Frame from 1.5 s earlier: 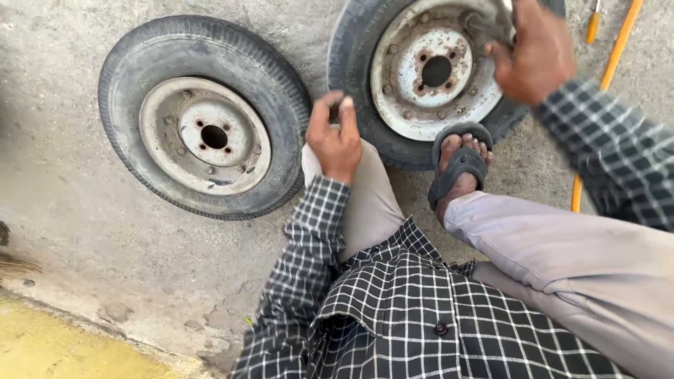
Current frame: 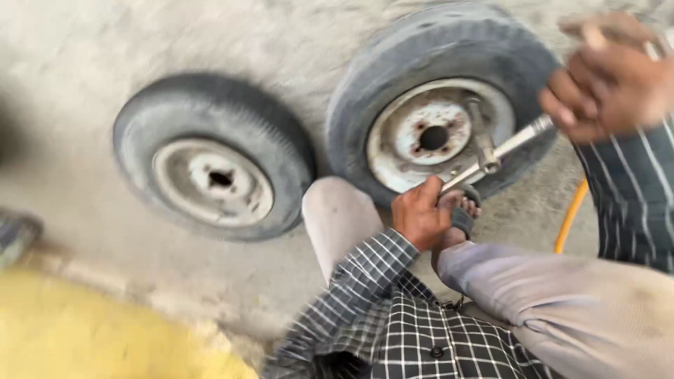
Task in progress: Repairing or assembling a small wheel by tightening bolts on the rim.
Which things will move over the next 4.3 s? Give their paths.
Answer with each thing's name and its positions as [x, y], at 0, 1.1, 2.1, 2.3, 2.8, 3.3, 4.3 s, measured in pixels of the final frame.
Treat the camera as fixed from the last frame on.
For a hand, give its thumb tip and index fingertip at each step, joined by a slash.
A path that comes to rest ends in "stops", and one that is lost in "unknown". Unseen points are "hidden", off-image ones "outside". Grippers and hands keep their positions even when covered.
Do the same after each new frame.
metal T-handle socket wrench: [489, 158] [515, 108] [547, 115] [553, 141] [538, 113] [531, 119] [550, 141]
left hand: [450, 191]/[435, 187] [433, 142]/[421, 129] [369, 191]/[350, 171] [371, 188]/[354, 168] [351, 186]/[338, 164] [353, 187]/[344, 167] [360, 188]/[359, 176]
right hand: [618, 30]/[598, 38] [507, 109]/[527, 84] [591, 119]/[565, 72] [522, 167]/[555, 122] [564, 127]/[537, 124] [547, 131]/[518, 122] [534, 130]/[537, 89]

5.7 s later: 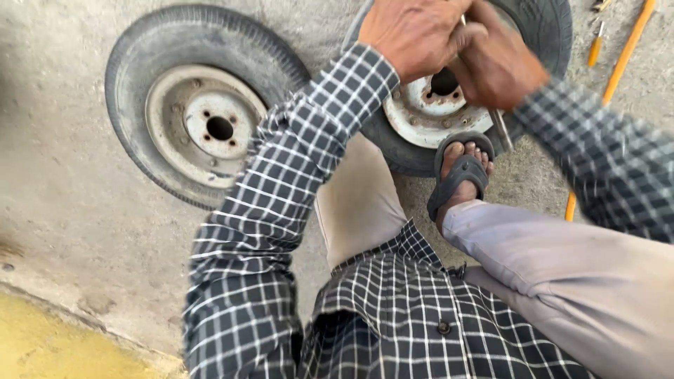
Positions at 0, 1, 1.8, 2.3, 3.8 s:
metal T-handle socket wrench: [465, 42] [482, 63] [488, 78] [493, 88] [503, 89]
left hand: [480, 33]/[458, 12] [459, 31]/outside [600, 122]/[598, 105] [311, 154]/[301, 146] [305, 135]/[286, 133]
right hand: [453, 59]/[444, 44] [508, 101]/[498, 137] [386, 96]/[362, 39] [519, 85]/[503, 67] [520, 74]/[510, 67]

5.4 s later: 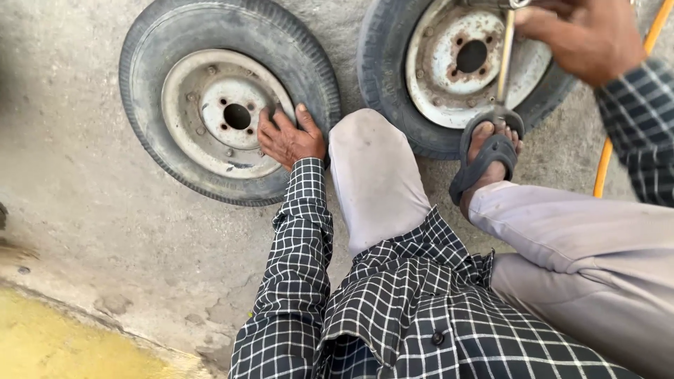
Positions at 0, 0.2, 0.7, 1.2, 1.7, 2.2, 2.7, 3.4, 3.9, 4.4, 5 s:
metal T-handle socket wrench: [510, 13] [516, 11] [529, 8] outside outside outside outside [489, 17] [471, 28] [446, 13] [439, 19]
left hand: [300, 106]/[282, 110] [298, 104]/[283, 111] [298, 103]/[283, 109] [299, 101]/[284, 107] [299, 98]/[285, 106] [298, 102]/[284, 111] [300, 101]/[285, 108] [301, 103]/[284, 110] [464, 43]/outside outside outside
right hand: [513, 20]/outside [522, 17]/[505, 10] [518, 30]/outside outside outside outside outside [469, 25]/outside [461, 57]/outside [478, 46]/[470, 96] [467, 58]/[477, 102]

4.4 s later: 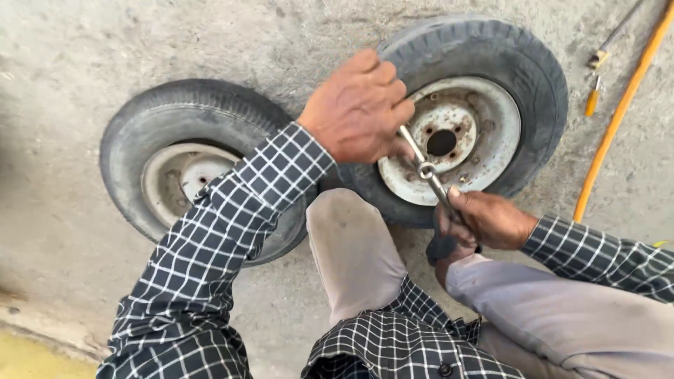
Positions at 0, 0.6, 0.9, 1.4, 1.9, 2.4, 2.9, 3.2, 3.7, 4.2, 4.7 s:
metal T-handle socket wrench: [425, 169] [419, 170] [409, 182] [444, 200] [430, 224] [412, 248] [416, 208] [427, 211] [399, 241] [401, 225] [404, 230]
left hand: [413, 160]/[387, 115] [406, 141]/[377, 117] [389, 171]/[354, 167] [484, 211]/[498, 239] [252, 264]/[229, 250] [259, 242]/[240, 235] stops
right hand: [454, 187]/[445, 229] [444, 196]/[450, 234] [469, 195]/[464, 214] [390, 139]/[385, 125] [431, 248]/[408, 197] [418, 256]/[422, 239] [402, 227]/[415, 193] [454, 215]/[452, 197] [407, 232]/[387, 230] [406, 246]/[421, 226] [416, 237]/[403, 238]

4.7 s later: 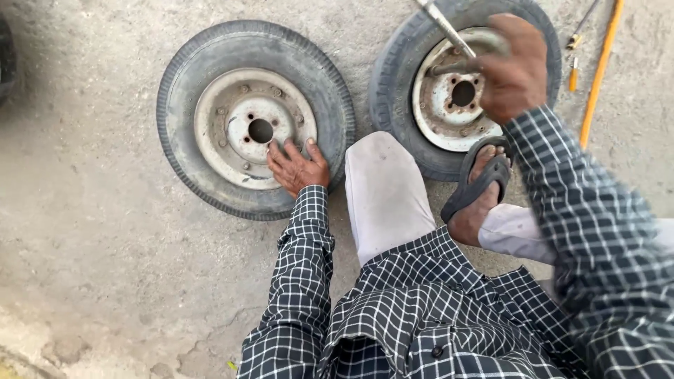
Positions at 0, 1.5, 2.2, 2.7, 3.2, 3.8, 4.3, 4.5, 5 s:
metal T-handle socket wrench: [471, 61] [465, 64] [487, 100] [486, 108] [468, 99] [466, 110] [465, 99] [465, 100] [468, 119]
left hand: [308, 142]/[288, 141] [306, 138]/[287, 138] [307, 140]/[288, 138] [310, 139]/[290, 137] [420, 112]/[411, 68] [466, 90]/[469, 53] [458, 83]/[460, 50] [459, 79]/[460, 48] [462, 88]/[433, 83]
right hand: [480, 70]/[471, 65] [464, 72]/[469, 56] [480, 103]/[489, 96] [474, 108]/[483, 102] [455, 112]/[470, 99] [474, 118]/[446, 144] [467, 108]/[460, 150] [467, 112]/[462, 152] [500, 149]/[498, 169]

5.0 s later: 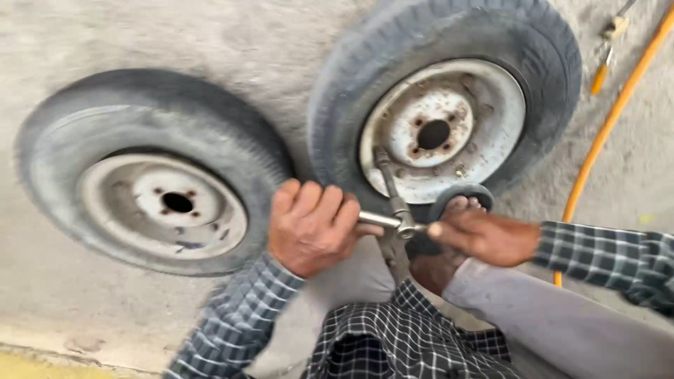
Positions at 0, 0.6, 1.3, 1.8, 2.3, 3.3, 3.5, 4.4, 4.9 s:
metal T-handle socket wrench: [405, 226] [414, 285] [396, 237] [418, 227] [415, 240] [421, 249] [408, 238] [416, 299] [401, 246]
left hand: [382, 233]/[347, 220] [367, 283]/[384, 275] [242, 249]/[219, 242] [243, 251]/[221, 246] [239, 248]/[215, 243] [336, 248]/[341, 247] [229, 278]/[235, 248] [250, 256]/[262, 238] [253, 255]/[272, 240]
right hand: [448, 249]/[451, 250] [396, 300]/[399, 247] [410, 229]/[397, 224] [400, 240]/[409, 221] [415, 261]/[410, 222] [417, 254]/[429, 225] [406, 243]/[400, 233] [407, 300]/[394, 299] [417, 251]/[402, 239]

